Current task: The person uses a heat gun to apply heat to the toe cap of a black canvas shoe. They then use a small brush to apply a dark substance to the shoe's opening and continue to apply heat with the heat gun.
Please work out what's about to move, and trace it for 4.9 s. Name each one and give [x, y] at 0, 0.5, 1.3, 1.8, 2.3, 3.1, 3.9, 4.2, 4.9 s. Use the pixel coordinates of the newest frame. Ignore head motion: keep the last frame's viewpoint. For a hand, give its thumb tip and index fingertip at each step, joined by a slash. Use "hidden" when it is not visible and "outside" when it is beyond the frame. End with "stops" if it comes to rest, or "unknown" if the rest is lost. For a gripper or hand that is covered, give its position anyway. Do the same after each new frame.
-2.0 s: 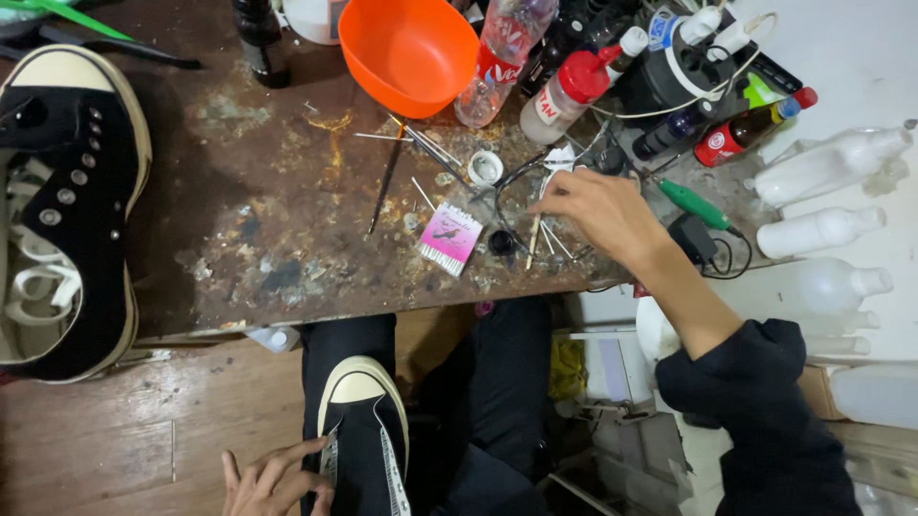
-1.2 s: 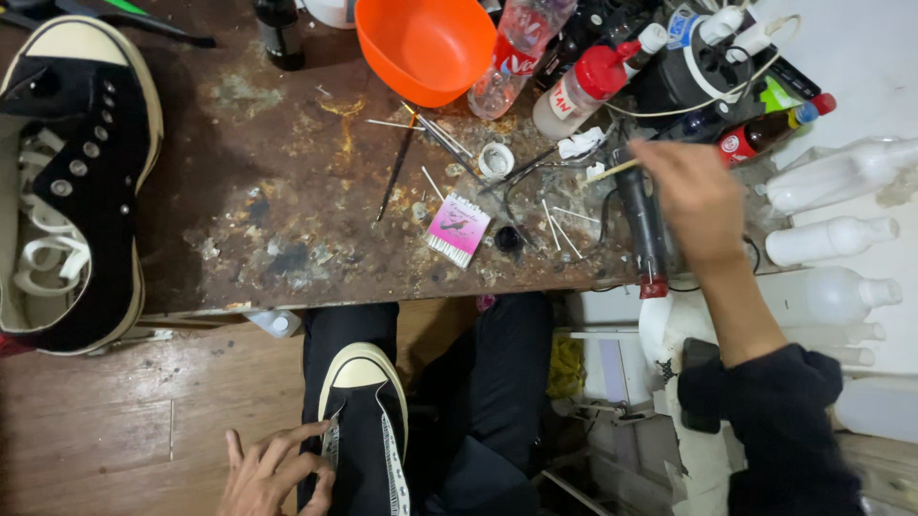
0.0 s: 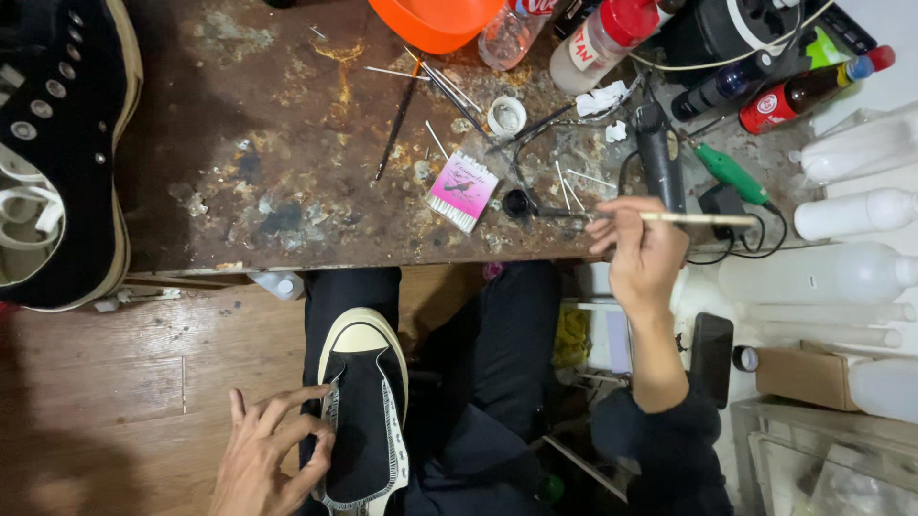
wooden-handled paintbrush: [648, 216] [615, 188] [640, 216] [454, 398] [422, 409] [426, 402] [425, 410] [425, 408] [424, 397]
unlaced black canvas shoe: [364, 413] [360, 416] [344, 422] [341, 411] stops
left hand: [328, 444]/[329, 444] [324, 444]/[324, 449] [317, 438]/[312, 449] [318, 440]/[309, 453] [312, 442]/[306, 455] [312, 442]/[311, 450] stops
right hand: [623, 204]/[606, 205] [588, 180]/[574, 191] [655, 208]/[637, 212] [422, 395]/[414, 394] [392, 410]/[379, 408] [394, 403]/[382, 402] [392, 414]/[377, 412] [388, 409]/[377, 412] [391, 394]/[379, 400]

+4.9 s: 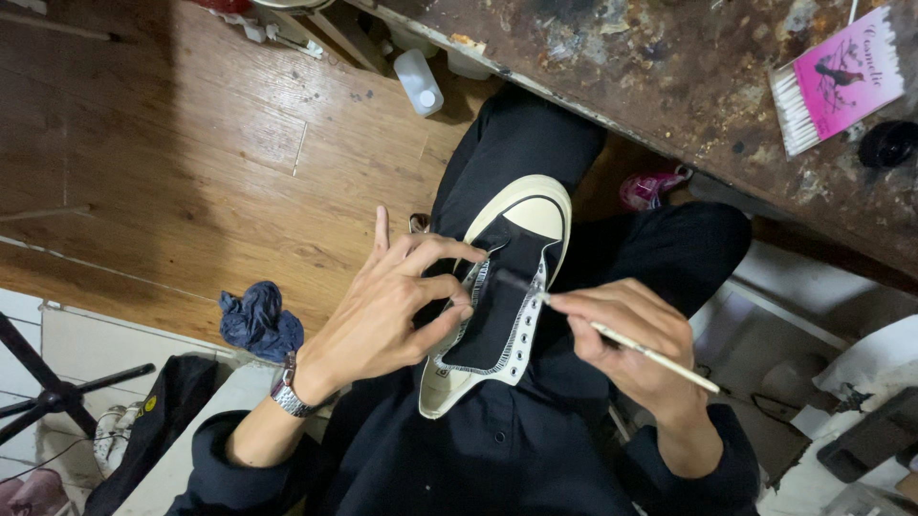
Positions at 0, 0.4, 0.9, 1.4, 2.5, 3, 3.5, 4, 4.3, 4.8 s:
wooden-handled paintbrush: [602, 330] [604, 336] [601, 323] [594, 322] [606, 340] [596, 348] [588, 345] [602, 340] [602, 335] outside
right hand: [572, 309]/[554, 307] [568, 314]/[555, 308] [565, 295]/[552, 294] [557, 300]/[548, 291] [565, 325]/[559, 310] [558, 325]/[547, 318] [556, 313]/[543, 308] [570, 310]/[558, 296] [567, 303]/[558, 288] outside

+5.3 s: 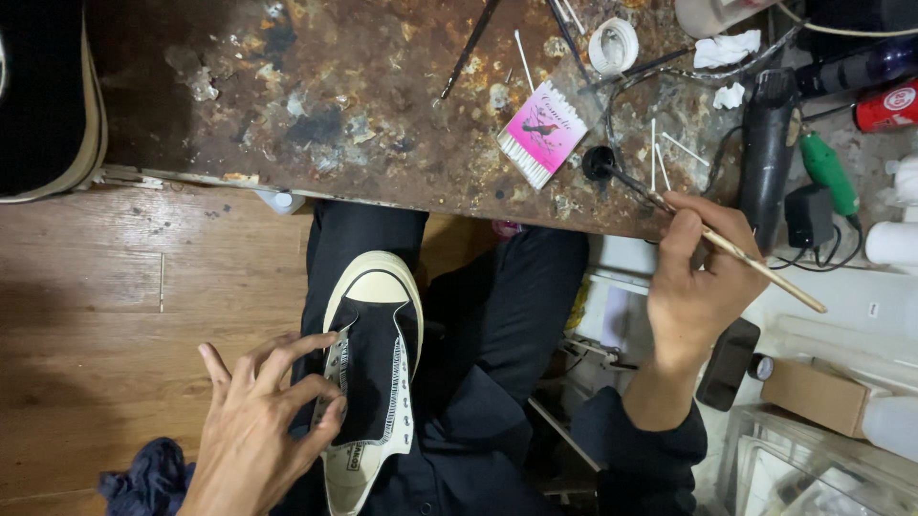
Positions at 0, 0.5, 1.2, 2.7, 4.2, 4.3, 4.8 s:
wooden-handled paintbrush: [709, 235] [700, 233] [474, 383] [420, 392] [444, 382] [443, 385] [444, 362]
unlaced black canvas shoe: [370, 378] [370, 379] [350, 376] stops
left hand: [342, 408]/[336, 406] [342, 409]/[338, 408] [326, 406]/[317, 418] stops
right hand: [694, 208]/[675, 197] [685, 203]/[667, 195] [444, 370]/[439, 361] [393, 381]/[387, 367] [408, 378]/[401, 361] [410, 382]/[401, 370] [414, 361]/[403, 354]

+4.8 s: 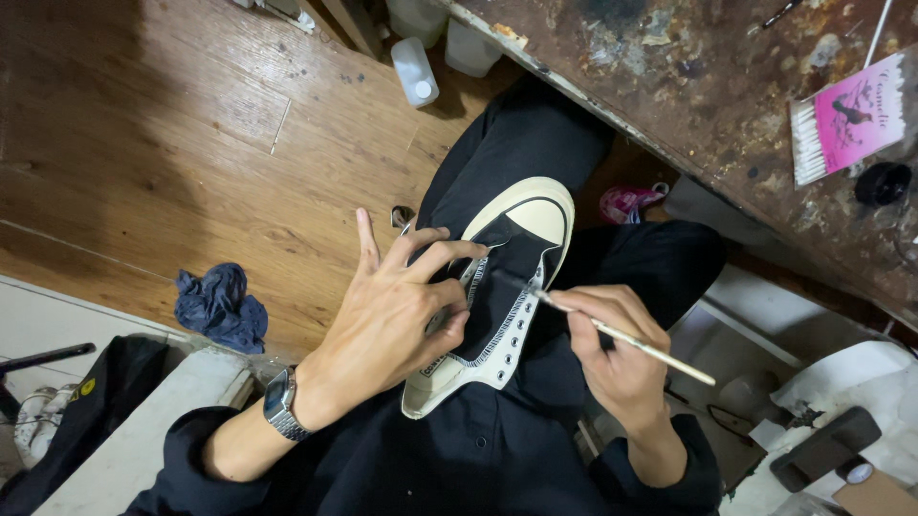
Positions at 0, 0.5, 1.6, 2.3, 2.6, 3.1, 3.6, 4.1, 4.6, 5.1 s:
wooden-handled paintbrush: [602, 327] [609, 320] [607, 339] [615, 330] [633, 310] [626, 307] [606, 329] [607, 337] [604, 340] [602, 330]
right hand: [572, 312]/[555, 299] [581, 306]/[565, 296] [573, 303]/[575, 294] [577, 302]/[578, 290] [594, 284]/[594, 273] [589, 283]/[584, 273] [570, 298]/[568, 295] [576, 310]/[574, 289] [578, 316]/[563, 299] [575, 309]/[557, 296]

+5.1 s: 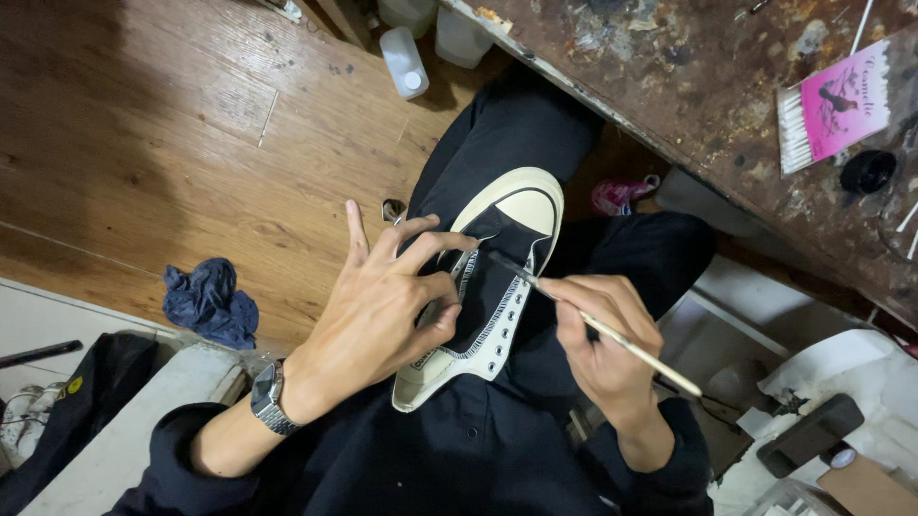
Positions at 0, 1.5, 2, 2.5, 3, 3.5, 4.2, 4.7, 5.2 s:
wooden-handled paintbrush: [590, 320] [585, 331] [585, 332] [591, 332] [578, 333] [880, 340] outside stops
black heat gun with red nozzle: hidden hidden hidden hidden hidden outside outside outside [806, 466]
unlaced black canvas shoe: [488, 287] [495, 282] [494, 284] [493, 285] [495, 287] [506, 303] [488, 299] [489, 293] [511, 314]
left hand: [455, 313]/[443, 317] [455, 306]/[453, 316] [452, 310]/[451, 315] [455, 314]/[449, 318] [459, 314]/[450, 320] [473, 314]/[466, 315] [454, 312]/[450, 315] [458, 308]/[453, 311] [484, 320]/[477, 326]
right hand: [562, 299]/[545, 286] [564, 319]/[546, 314] [565, 325]/[545, 315] [562, 317]/[555, 300] [549, 308]/[544, 298] outside outside outside outside/[914, 487]

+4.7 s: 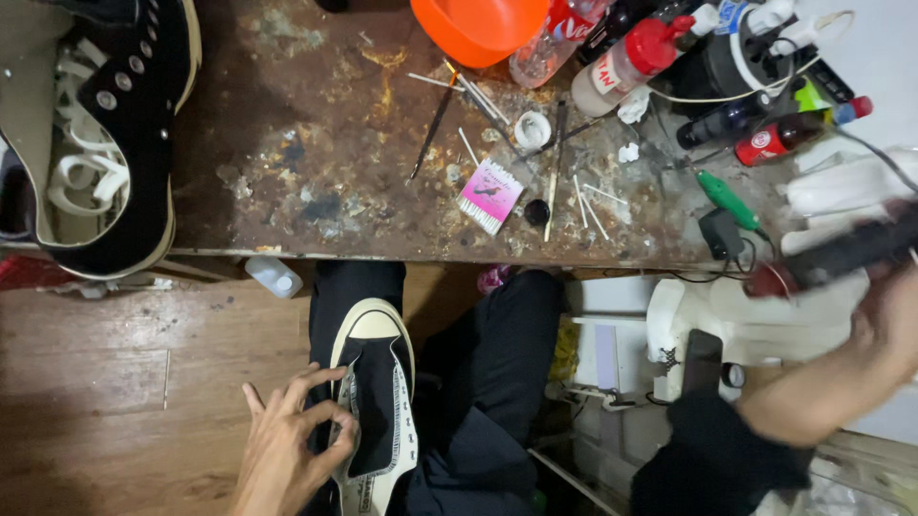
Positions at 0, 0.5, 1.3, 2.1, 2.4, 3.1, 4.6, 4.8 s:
black heat gun with red nozzle: [849, 251] [620, 397] [575, 389] [568, 394] [564, 392] [559, 393] [539, 397] [539, 397]
left hand: [353, 432]/[351, 437] [370, 428]/[367, 435] stops
right hand: [862, 265]/[892, 237] [653, 424]/[684, 369] [591, 415]/[624, 367] [583, 417]/[629, 370] [579, 421]/[629, 371] [569, 419]/[616, 378] [537, 428]/[587, 373] [539, 428]/[587, 378]

